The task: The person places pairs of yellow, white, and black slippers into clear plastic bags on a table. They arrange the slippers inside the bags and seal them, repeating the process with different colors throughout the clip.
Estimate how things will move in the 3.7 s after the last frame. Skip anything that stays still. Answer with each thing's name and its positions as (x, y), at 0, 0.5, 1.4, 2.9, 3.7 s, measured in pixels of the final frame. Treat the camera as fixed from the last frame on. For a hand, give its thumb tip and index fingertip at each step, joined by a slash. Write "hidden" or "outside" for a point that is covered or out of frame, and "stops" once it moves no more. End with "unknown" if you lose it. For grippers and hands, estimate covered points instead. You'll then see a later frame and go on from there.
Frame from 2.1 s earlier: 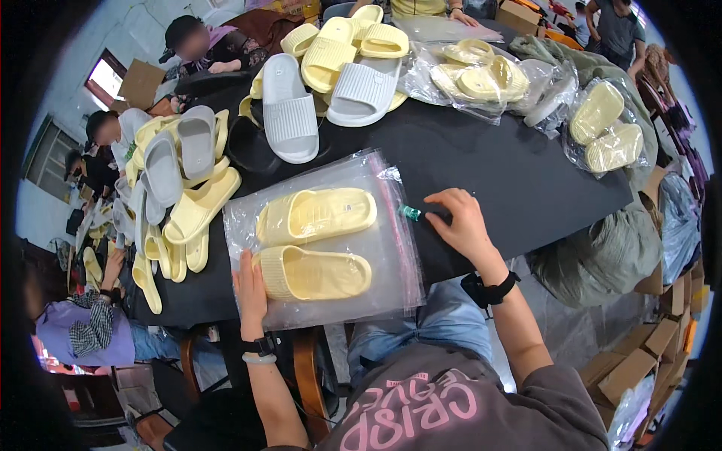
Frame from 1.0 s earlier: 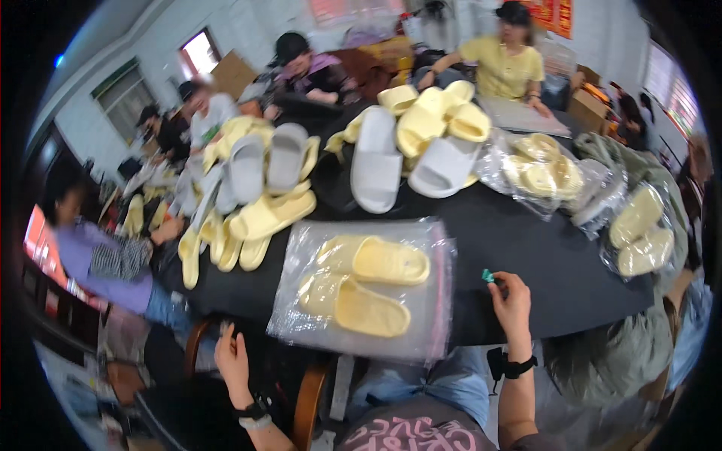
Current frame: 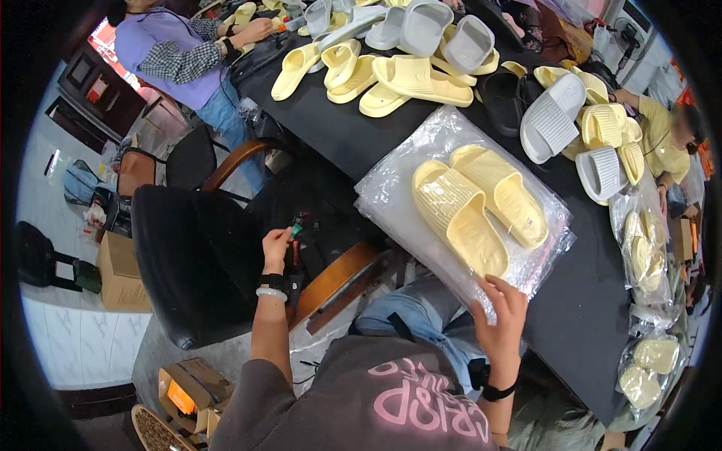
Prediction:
pair of yellow slippers: (479, 209) (479, 209) (477, 205) (509, 251) (514, 253)
left hand: (290, 227)/(292, 232) (280, 209)/(275, 206) (417, 170)/(424, 151) (440, 150)/(447, 123) (355, 194)/(387, 167)
right hand: (475, 304)/(482, 282) (532, 290)/(535, 281) (459, 217)/(457, 202) (485, 256)/(488, 240) (485, 256)/(489, 239)

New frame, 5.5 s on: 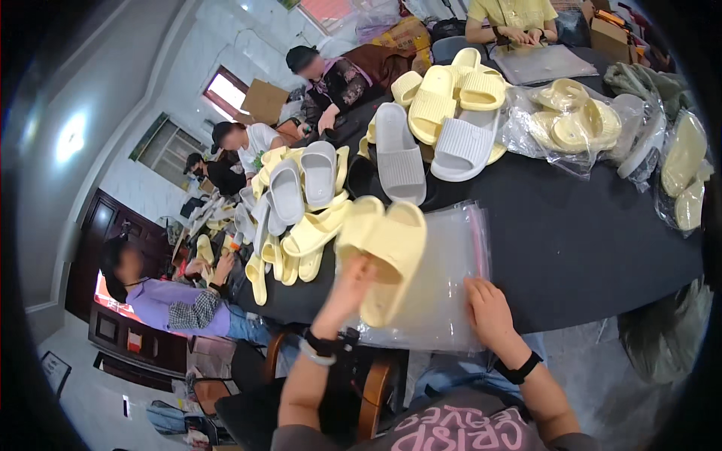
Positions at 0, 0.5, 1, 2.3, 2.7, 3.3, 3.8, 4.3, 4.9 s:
pair of yellow slippers: (381, 254) (325, 151) (350, 128) stops
pair of yellow slippers: (579, 117) (579, 117) (579, 117) (579, 117) (590, 158) (606, 220) (610, 222) (429, 257) (417, 283)
clear plastic bag: (573, 127) (573, 127) (573, 127) (573, 127) (593, 175) (613, 238) (613, 235) (425, 254) (418, 281)
left hand: (375, 271)/(372, 260) (337, 166)/(322, 150) (345, 292)/(333, 280) (381, 296)/(367, 277) (381, 299)/(366, 279) (376, 297)/(363, 276) (387, 297)/(372, 276) (392, 297)/(376, 278) (397, 305)/(379, 279)
right hand: (469, 305)/(468, 280) (464, 306)/(465, 283) (486, 299)/(499, 267) (571, 159)/(574, 151) (636, 233)/(631, 221) (630, 276)/(644, 263) (633, 230)/(648, 204) (472, 288)/(470, 194) (487, 274)/(460, 260)

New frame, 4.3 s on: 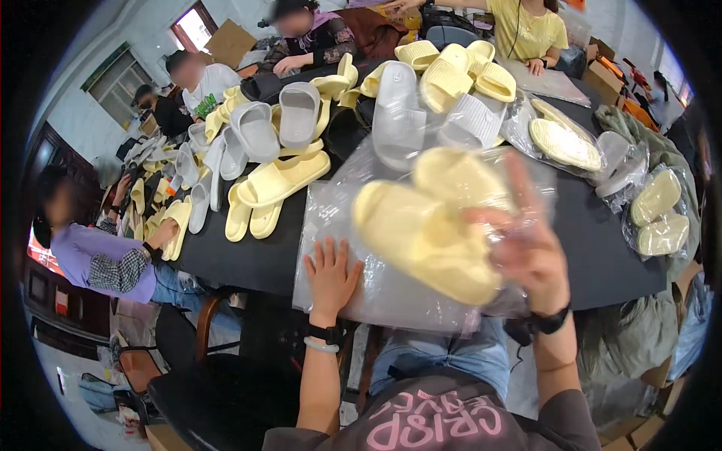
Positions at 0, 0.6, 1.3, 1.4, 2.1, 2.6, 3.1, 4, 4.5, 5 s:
pair of yellow slippers: (440, 225) (385, 254) (393, 258) (391, 257) (398, 257) (523, 248) (414, 246) (403, 246) (302, 95) (312, 102)
clear plastic bag: (446, 220) (386, 251) (395, 254) (393, 254) (390, 254) (398, 247) (398, 247) (398, 247) (398, 247) (386, 248)
left hand: (360, 265)/(343, 242) (359, 275)/(343, 243) (280, 258)/(271, 239) (297, 250)/(292, 231) (323, 249)/(318, 230) (336, 256)/(312, 229) (338, 256)/(314, 228) (402, 256)/(395, 239) (295, 94)/(283, 74) (306, 227)/(292, 210)
right hand: (514, 262)/(511, 169) (494, 252)/(465, 235) (439, 293)/(432, 275) (432, 291)/(422, 274) (394, 277)/(384, 265) (527, 259)/(526, 248) (407, 266)/(408, 242) (457, 290)/(461, 261) (452, 295)/(456, 266) (460, 291)/(468, 260)

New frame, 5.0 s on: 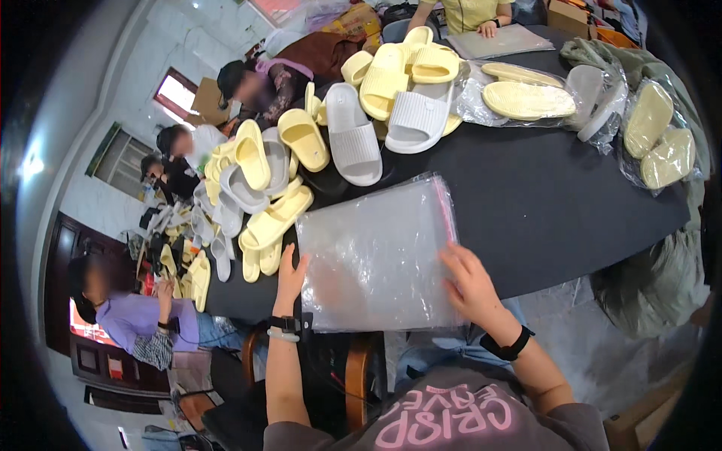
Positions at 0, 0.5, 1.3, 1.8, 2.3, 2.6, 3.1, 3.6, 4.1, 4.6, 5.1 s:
pair of yellow slippers: (527, 92) (527, 92) (527, 92) (527, 92) (527, 92) (529, 96) (514, 83) (410, 207) (379, 249) (390, 251) (400, 255)
clear plastic bag: (518, 95) (518, 95) (518, 95) (518, 95) (518, 95) (517, 98) (503, 83) (391, 189) (367, 250) (381, 260) (383, 261)
left hand: (307, 255)/(293, 243) (330, 282)/(307, 264) (351, 245)/(335, 223) (398, 273)/(383, 248) (393, 277)/(379, 252) (393, 276)/(380, 252) (396, 276)/(382, 252) (401, 276)/(387, 252) (406, 275)/(395, 252) (412, 289)/(402, 262) (330, 321)/(316, 306)
right hand: (447, 284)/(445, 253) (451, 277)/(448, 246) (450, 286)/(426, 279) (447, 284)/(424, 278) (547, 180)/(544, 148) (557, 137)/(549, 124) (570, 105)/(556, 95) (476, 141)/(450, 117) (423, 199)/(411, 188) (442, 301)/(440, 263) (450, 308)/(437, 297)

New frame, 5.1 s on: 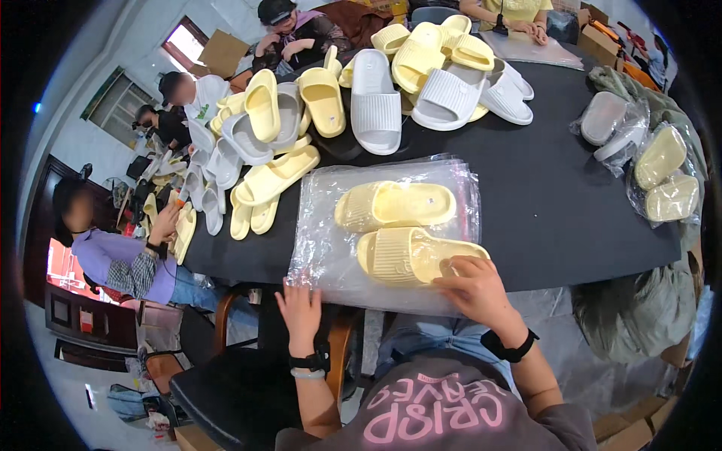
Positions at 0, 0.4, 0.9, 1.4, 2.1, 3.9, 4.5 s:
pair of yellow slippers: (408, 231) (406, 229) (390, 231) (451, 215) (546, 223) stops
left hand: (317, 291)/(304, 274) (312, 248)/(304, 230) (340, 246)/(325, 227) (341, 247)/(324, 226) (304, 238)/(289, 224) (335, 280)/(314, 248) (342, 268)/(312, 244)
right hand: (450, 293)/(439, 280) (453, 250)/(432, 226) (397, 238)/(374, 208) (460, 218)/(436, 181) (482, 278)/(501, 237) (439, 297)/(443, 279) (451, 288)/(453, 285)

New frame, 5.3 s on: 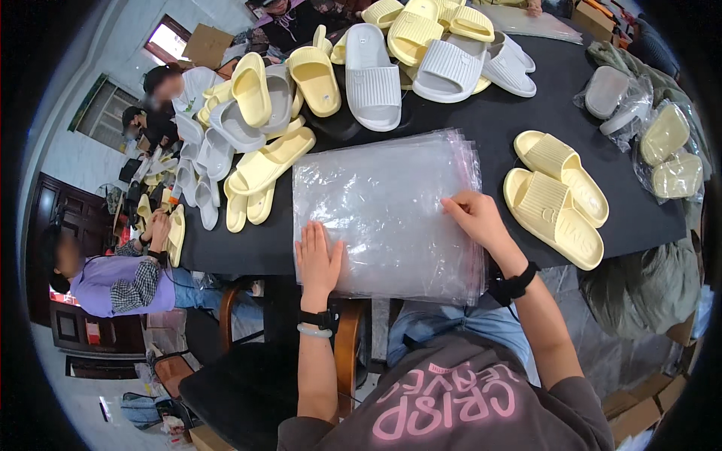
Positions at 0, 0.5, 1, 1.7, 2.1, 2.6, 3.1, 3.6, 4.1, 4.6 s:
pair of yellow slippers: (558, 198) (558, 198) (558, 198) (558, 198) (558, 198) (555, 196) (537, 153) (327, 36) (309, 51) (309, 51)
left hand: (340, 244)/(315, 222) (341, 245)/(315, 222) (288, 177)/(283, 175) (300, 181)/(288, 173) (354, 225)/(343, 203) (364, 229)/(345, 204) (370, 229)/(348, 205) (381, 227)/(357, 201) (377, 231)/(354, 205) (329, 220)/(306, 200)
right hand: (444, 202)/(448, 210) (415, 265)/(411, 221) (415, 269)/(413, 224) (414, 269)/(413, 225) (438, 261)/(433, 226) (573, 206)/(568, 182) (555, 159)/(547, 142) (330, 21)/(325, 4) (426, 259)/(407, 221) (449, 257)/(449, 215)

